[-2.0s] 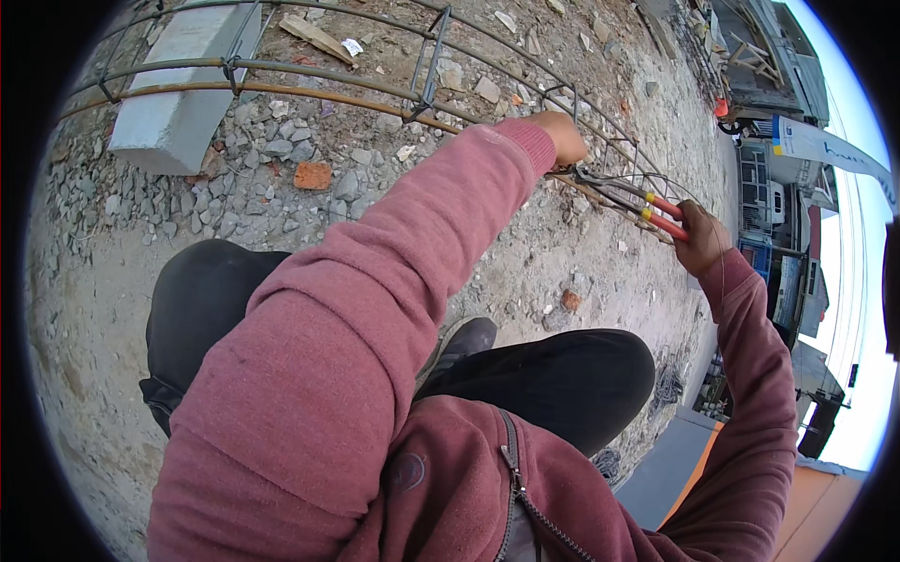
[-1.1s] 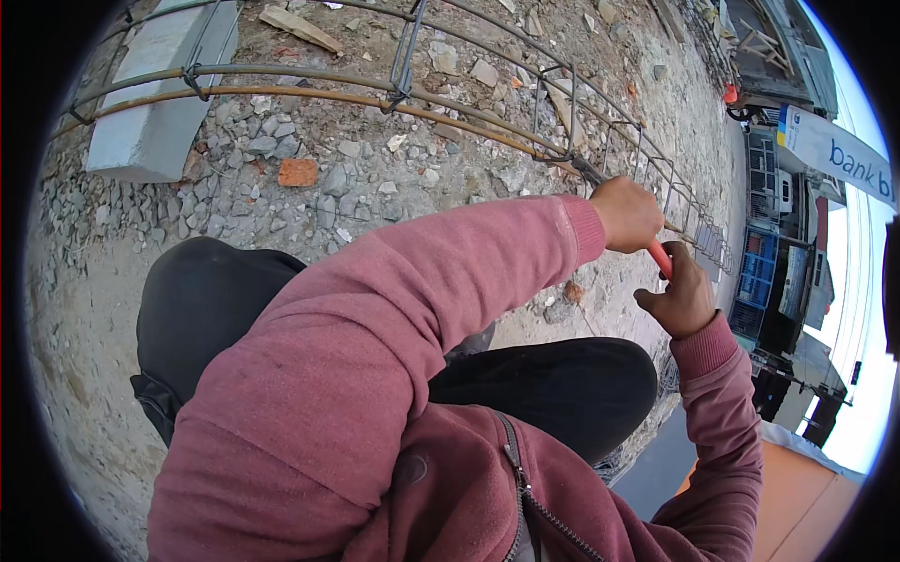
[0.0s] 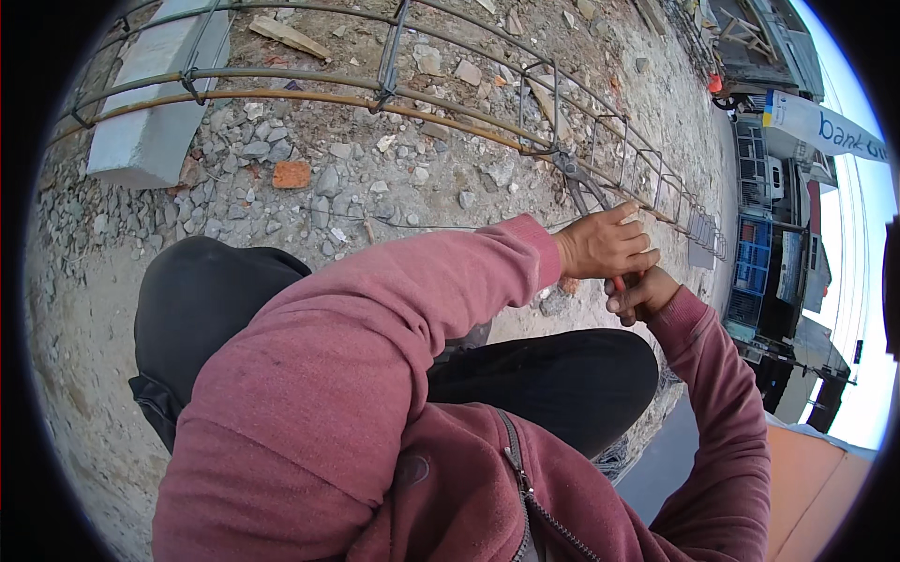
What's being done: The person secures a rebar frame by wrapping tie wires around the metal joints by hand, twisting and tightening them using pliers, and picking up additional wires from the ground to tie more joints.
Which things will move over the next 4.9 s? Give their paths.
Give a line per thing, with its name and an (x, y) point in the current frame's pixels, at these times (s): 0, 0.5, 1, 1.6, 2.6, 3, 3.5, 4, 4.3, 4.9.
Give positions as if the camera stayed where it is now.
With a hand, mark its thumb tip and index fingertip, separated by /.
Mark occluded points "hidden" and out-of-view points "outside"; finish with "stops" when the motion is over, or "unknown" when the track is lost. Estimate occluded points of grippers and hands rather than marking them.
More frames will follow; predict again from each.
pliers with red-orange handles: (596, 222) (625, 257) (531, 262) (492, 247) hidden hidden (461, 247) stops
thin tie wire: (429, 226) hidden hidden (422, 246) hidden (285, 8) outside (612, 77) (643, 123) (535, 94)
left hand: (636, 252)/(635, 248) (594, 226)/(609, 209) (536, 245)/(535, 175) (536, 236)/(506, 254) unknown
right hand: (608, 303)/(612, 289) (634, 300)/(629, 290) (517, 305)/(515, 298) (521, 266)/(533, 262) unknown

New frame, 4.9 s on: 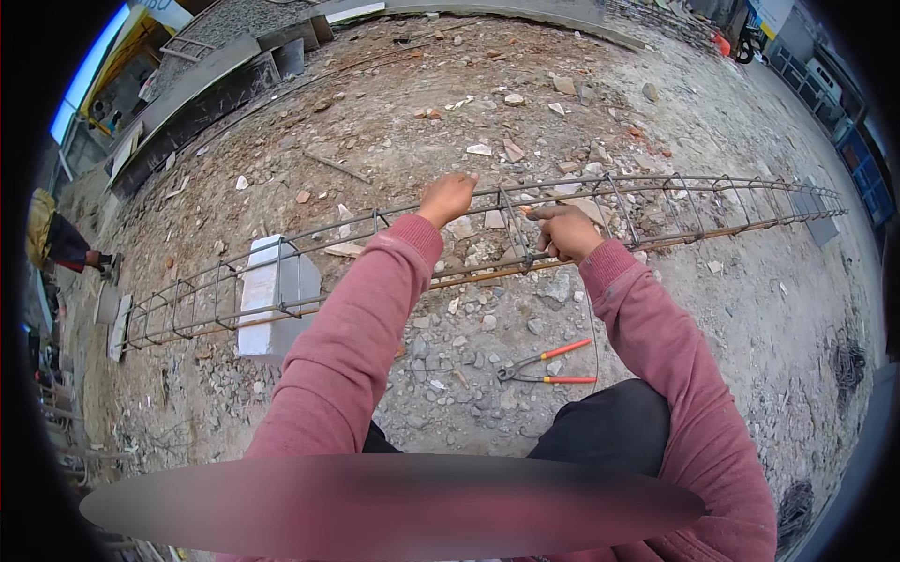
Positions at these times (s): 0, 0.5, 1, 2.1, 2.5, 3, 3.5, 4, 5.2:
pliers with red-orange handles: (544, 367) (544, 367) (544, 367) (544, 367) (544, 367) (544, 367) (540, 368) (590, 369) (544, 133)
thin tie wire: (534, 211) (514, 203) (504, 209) (500, 175) (519, 190) (486, 154) (462, 154) (468, 155) (510, 159)
left hand: (477, 178)/(469, 179) (488, 162)/(498, 166) (496, 202)/(495, 199) (509, 199)/(507, 195) (511, 198)/(514, 193) (512, 176)/(496, 181) (486, 182)/(481, 192) (494, 189)/(482, 201) (507, 128)/(510, 125)
right hand: (548, 229)/(531, 218) (532, 226)/(515, 219) (522, 227)/(512, 228) (508, 168)/(503, 164) (535, 182)/(544, 176) (599, 325)/(589, 312) (556, 383)/(542, 378) (603, 398)/(584, 390) (561, 114)/(532, 110)

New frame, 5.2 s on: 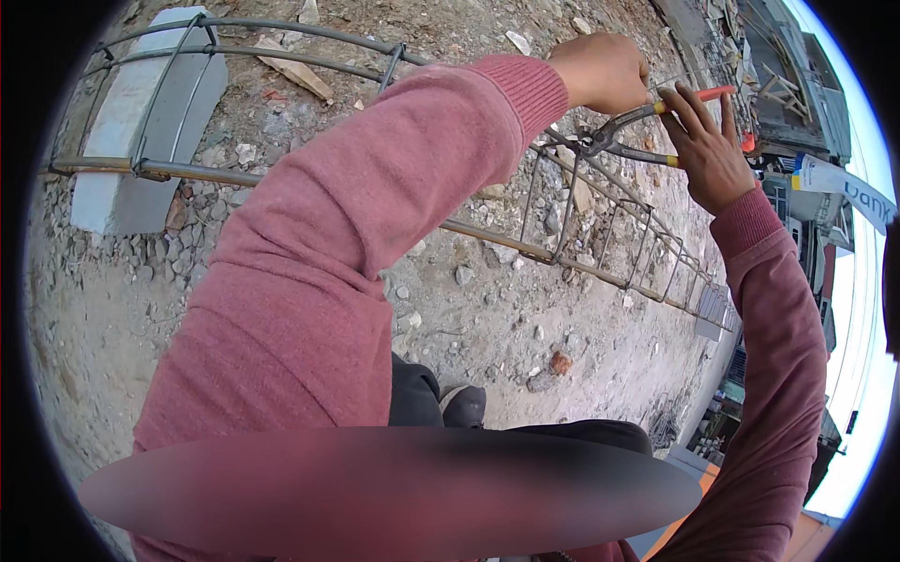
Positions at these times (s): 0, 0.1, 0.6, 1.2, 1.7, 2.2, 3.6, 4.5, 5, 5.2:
pliers with red-orange handles: (655, 133) (654, 127) (663, 132) (680, 143) (695, 173) (682, 155) (704, 182) (720, 249) (513, 347) (493, 324)
left hand: (638, 96)/(634, 90) (629, 91)/(632, 85) (637, 85)/(621, 82) (662, 167)/(670, 131) (684, 172)/(725, 117) (708, 175)/(756, 144) (690, 190)/(746, 134) (645, 391)/(651, 371) (245, 320)/(245, 303) (344, 400)/(349, 377)
right hand: (690, 143)/(668, 104) (690, 134)/(666, 103) (688, 132)/(679, 122) (737, 160)/(731, 130) (747, 201)/(732, 136) (743, 215)/(740, 181) (734, 224)/(734, 190) (721, 319)/(729, 291) (551, 372)/(546, 346) (540, 358)/(540, 327)

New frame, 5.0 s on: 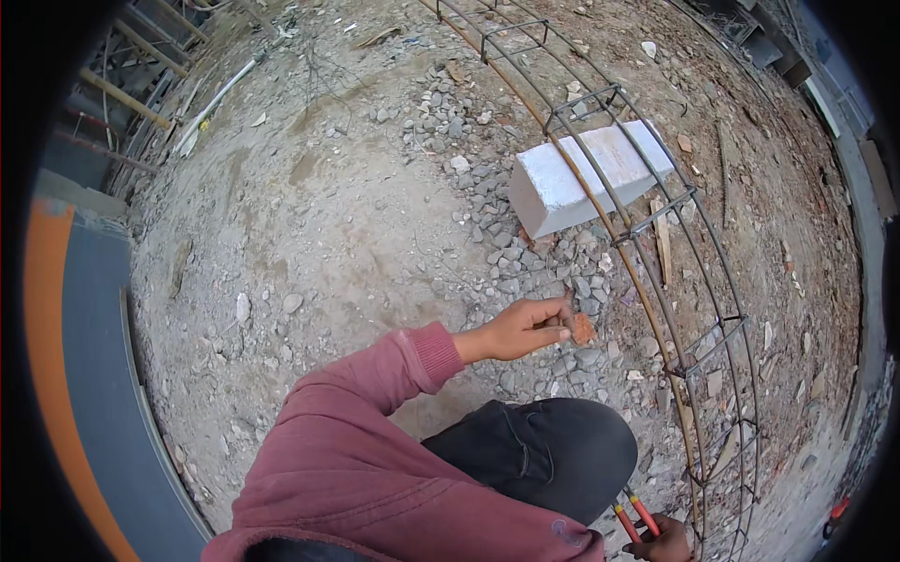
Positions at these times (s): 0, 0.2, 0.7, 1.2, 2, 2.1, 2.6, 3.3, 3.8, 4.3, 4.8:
pliers with red-orange handles: (629, 511) (623, 492) (636, 546) outside hidden hidden hidden hidden hidden hidden hidden
bundle of tie wires: (321, 77) (321, 77) (321, 77) (321, 77) (321, 77) (321, 77) (321, 77) (321, 77) (317, 111) (288, 97) (258, 76)
left hand: (567, 353)/(573, 345) (484, 446)/(506, 438) (482, 439)/(500, 440) (465, 509)/(480, 478) (150, 454)/(165, 431) (154, 457)/(168, 436) (160, 243)/(164, 237) (333, 85)/(301, 105) (322, 95)/(310, 100) (294, 72)/(297, 71) (264, 29)/(253, 26)
right hand: (629, 545)/(639, 528) (620, 536)/(637, 520) outside outside unknown

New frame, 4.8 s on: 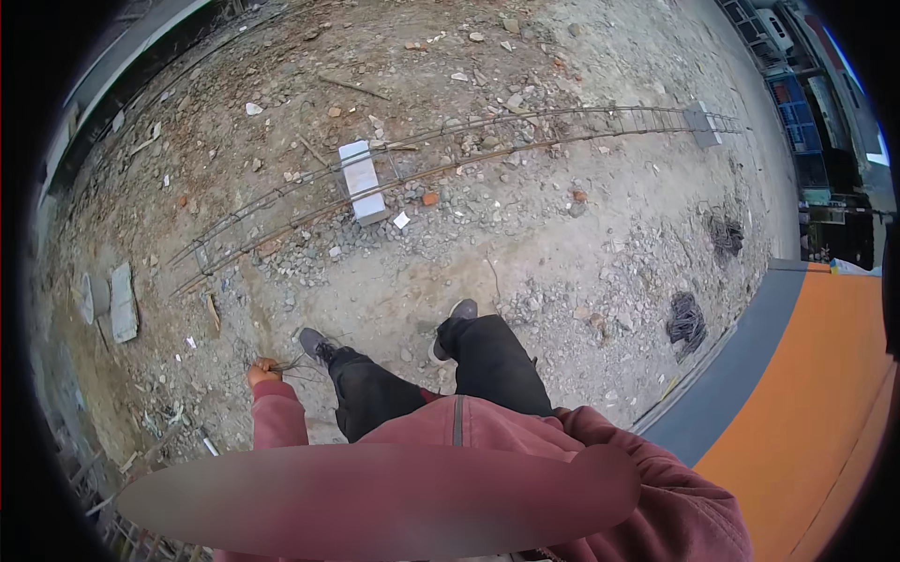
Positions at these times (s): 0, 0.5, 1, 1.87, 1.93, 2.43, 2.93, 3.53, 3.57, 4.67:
pliers with red-orange handles: hidden hidden (682, 335) (670, 192) (660, 187) (593, 192) (600, 165) stops
bundle of tie wires: (274, 370) (316, 309) (409, 291) (507, 207) (498, 193) stops
thin tie wire: hidden hidden hidden hidden hidden hidden (619, 157) (613, 172) (615, 171) (579, 162)
left hand: (253, 357)/(252, 363) (300, 299)/(304, 295) (402, 258)/(406, 257) (536, 186)/(525, 200) (555, 181)/(543, 197) (593, 189)/(588, 187) (603, 180)/(591, 172) (609, 162)/(611, 166) (612, 163)/(613, 165) (587, 135)/(582, 141)

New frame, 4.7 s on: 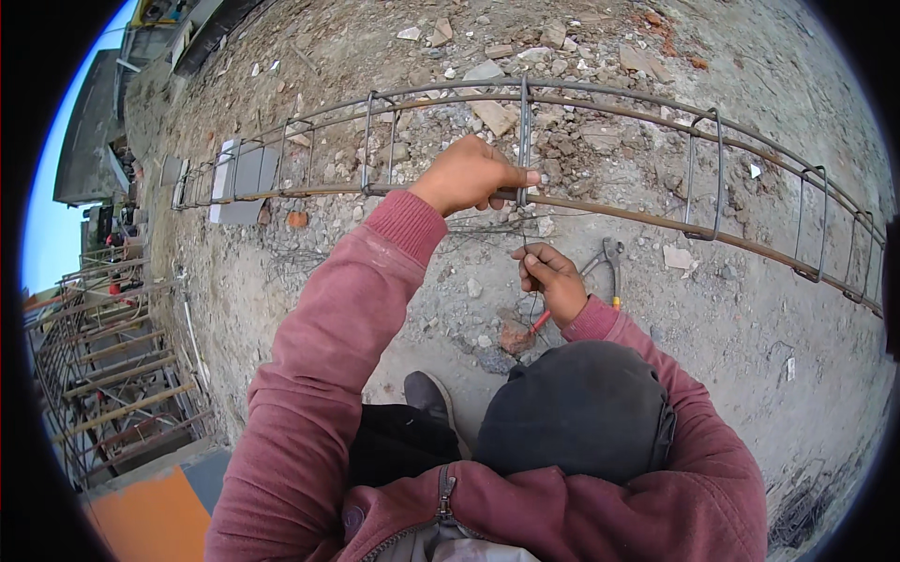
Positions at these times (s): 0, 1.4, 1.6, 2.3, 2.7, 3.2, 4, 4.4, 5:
thin tie wire: (526, 253) (730, 219) (725, 230) (731, 251) (711, 311) (691, 280) (686, 302) (570, 267) (567, 228)
left hand: (536, 180)/(509, 197) (612, 191)/(660, 111) (615, 189)/(661, 116) (614, 190)/(638, 134) (610, 187)/(635, 134) (714, 214)/(673, 206) (699, 213)/(668, 221) (566, 240)/(574, 239) (529, 183)/(521, 162)
right hand: (529, 259)/(516, 256) (699, 214)/(711, 203) (708, 218)/(715, 207) (715, 226)/(725, 207) (731, 241)/(732, 240) (722, 219)/(723, 239) (702, 255)/(705, 236) (586, 284)/(573, 272) (568, 222)/(559, 213)

